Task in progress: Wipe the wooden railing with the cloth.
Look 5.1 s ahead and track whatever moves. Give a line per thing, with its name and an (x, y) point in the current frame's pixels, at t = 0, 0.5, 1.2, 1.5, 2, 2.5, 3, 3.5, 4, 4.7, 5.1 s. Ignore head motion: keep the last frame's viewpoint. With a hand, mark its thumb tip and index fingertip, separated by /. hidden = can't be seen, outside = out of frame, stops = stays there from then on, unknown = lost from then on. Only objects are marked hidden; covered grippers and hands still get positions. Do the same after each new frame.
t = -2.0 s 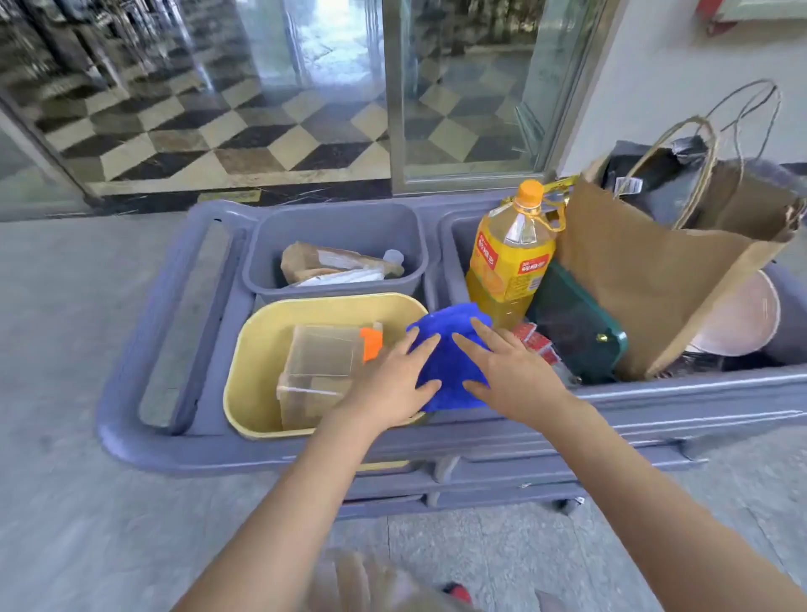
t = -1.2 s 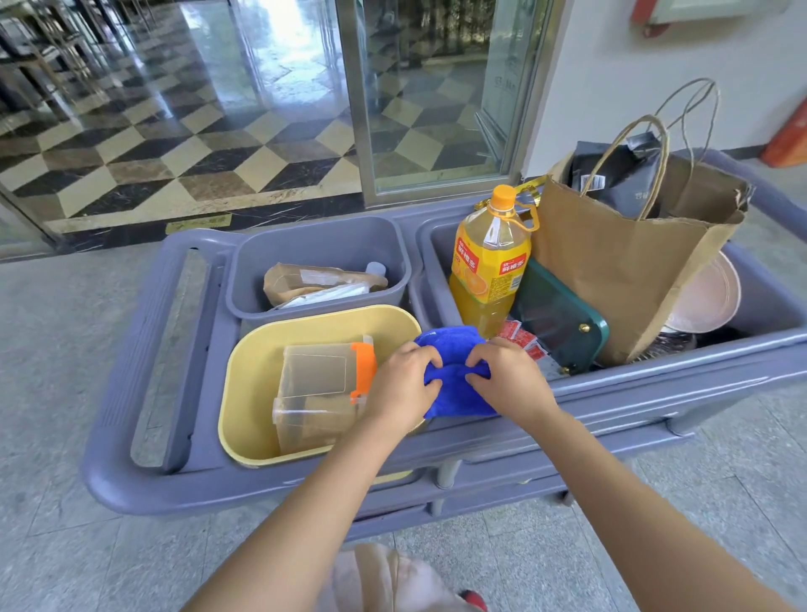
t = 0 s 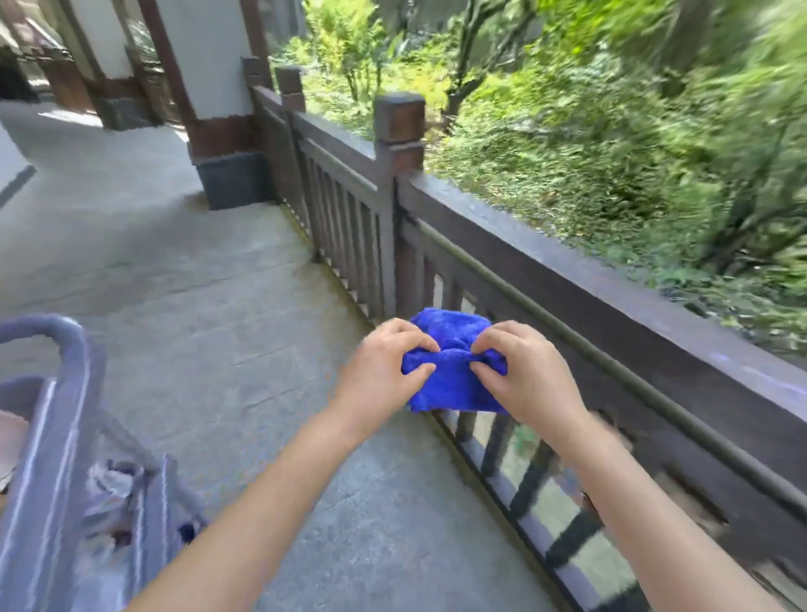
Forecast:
blue cloth: (453, 361) outside outside outside outside outside (766, 383) (682, 339) (559, 272) (527, 254) (511, 246)
left hand: (427, 367)/(436, 354) (767, 433)/(795, 428) outside outside (700, 377)/(682, 317) (624, 317)/(590, 317) (581, 300)/(557, 292) (526, 267)/(507, 257) (511, 269)/(497, 253) (485, 244)/(468, 229) (484, 244)/(466, 229)
right hand: (479, 363)/(473, 357) outside outside outside outside outside (742, 363)/(735, 335) (659, 329)/(656, 313) (542, 262)/(550, 250) (508, 252)/(514, 234) (498, 239)/(499, 226)

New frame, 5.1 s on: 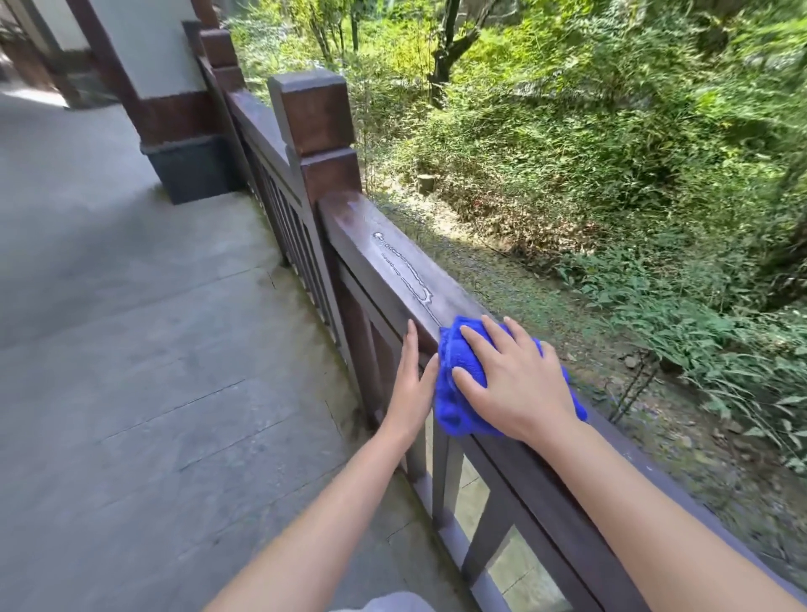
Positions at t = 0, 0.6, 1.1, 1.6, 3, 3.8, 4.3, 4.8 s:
blue cloth: (482, 375) (491, 363) (444, 305) (407, 268) (350, 206) (354, 227) (351, 232) (318, 228)
left hand: (439, 352)/(412, 319) (574, 422)/(603, 390) (494, 345)/(515, 313) (439, 299)/(462, 275) (371, 212)/(383, 197) (377, 234)/(403, 212) (339, 246)/(362, 216) (298, 232)/(320, 217)
right hand: (457, 366)/(464, 327) (533, 468)/(618, 401) (486, 364)/(526, 327) (448, 310)/(488, 293) (387, 246)/(416, 232) (384, 255)/(412, 238) (353, 242)/(367, 222) (322, 234)/(327, 225)

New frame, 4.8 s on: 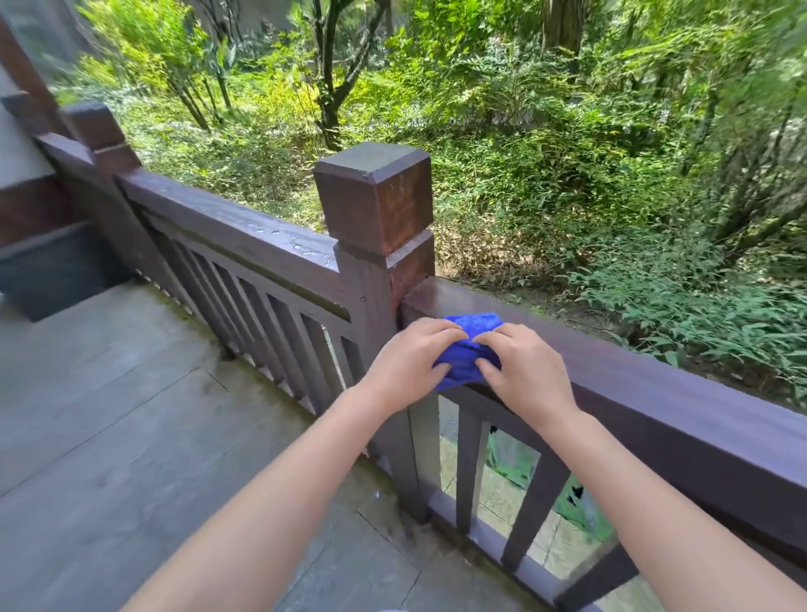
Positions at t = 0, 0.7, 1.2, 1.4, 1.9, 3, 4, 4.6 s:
blue cloth: (467, 350) (286, 318) (273, 235) (298, 209) (322, 245) (305, 243) (240, 217) (210, 203)
left hand: (437, 362)/(461, 334) (270, 316)/(290, 292) (264, 228)/(285, 210) (289, 199)/(312, 185) (329, 246)/(349, 232) (329, 245)/(338, 227) (256, 219)/(269, 210) (222, 204)/(237, 199)
right hand: (480, 358)/(475, 341) (305, 310)/(298, 299) (279, 236)/(284, 226) (315, 220)/(310, 213) (341, 246)/(356, 231) (337, 252)/(364, 242) (276, 225)/(294, 218) (232, 205)/(250, 199)

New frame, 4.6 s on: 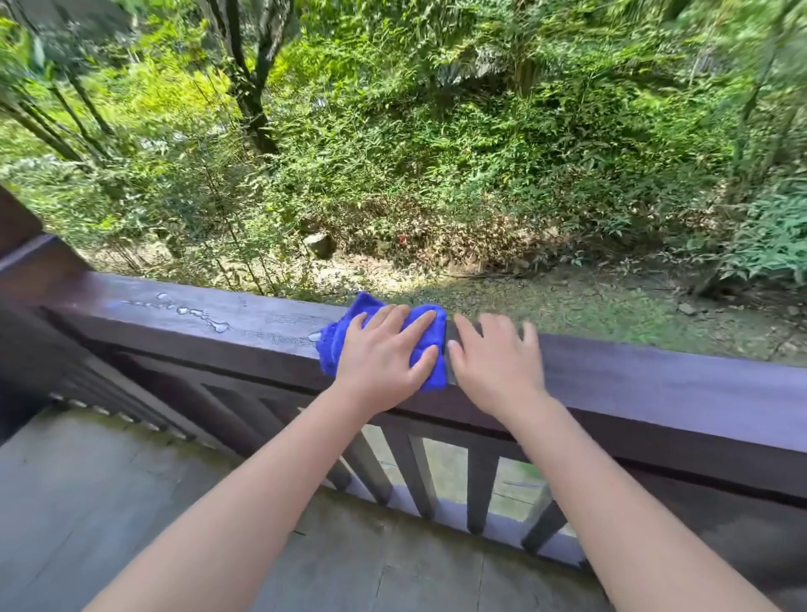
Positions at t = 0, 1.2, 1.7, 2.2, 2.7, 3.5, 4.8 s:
blue cloth: (381, 343) (196, 313) (155, 303) (134, 298) (100, 293) (81, 300) (94, 361)
left hand: (430, 344)/(426, 313) (226, 312)/(243, 292) (184, 300)/(207, 279) (160, 292)/(175, 277) (94, 301)/(111, 275) (77, 318)/(79, 281) (82, 357)/(98, 337)
right hand: (454, 339)/(462, 309) (286, 320)/(311, 287) (245, 312)/(271, 278) (176, 300)/(196, 270) (144, 298)/(166, 269) (79, 311)/(93, 295) (105, 355)/(106, 342)

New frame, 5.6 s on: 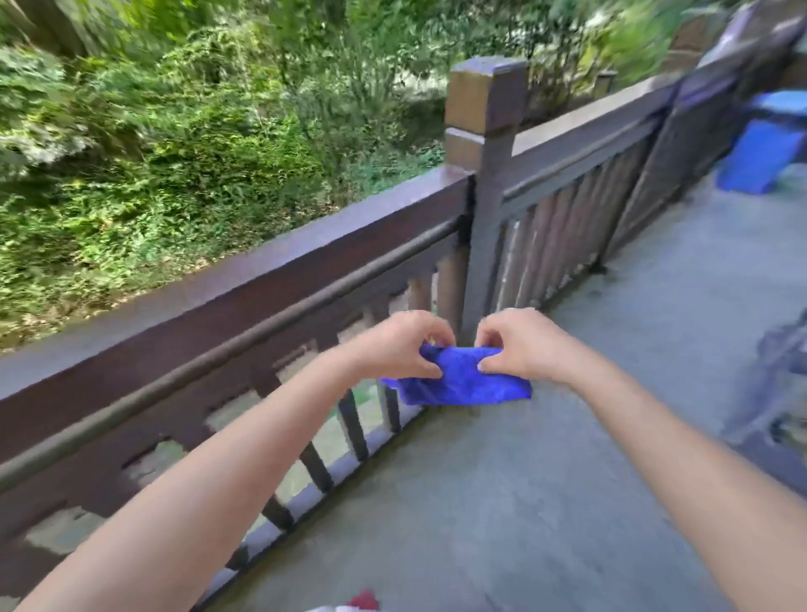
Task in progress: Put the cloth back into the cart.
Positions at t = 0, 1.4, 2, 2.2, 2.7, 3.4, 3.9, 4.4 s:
blue cloth: (459, 377) (760, 207) outside outside outside outside outside outside
left hand: (434, 368)/(445, 350) (747, 194)/(762, 193) (800, 135)/outside outside outside outside outside outside
right hand: (485, 364)/(480, 359) (784, 205)/(782, 202) outside outside outside outside outside outside

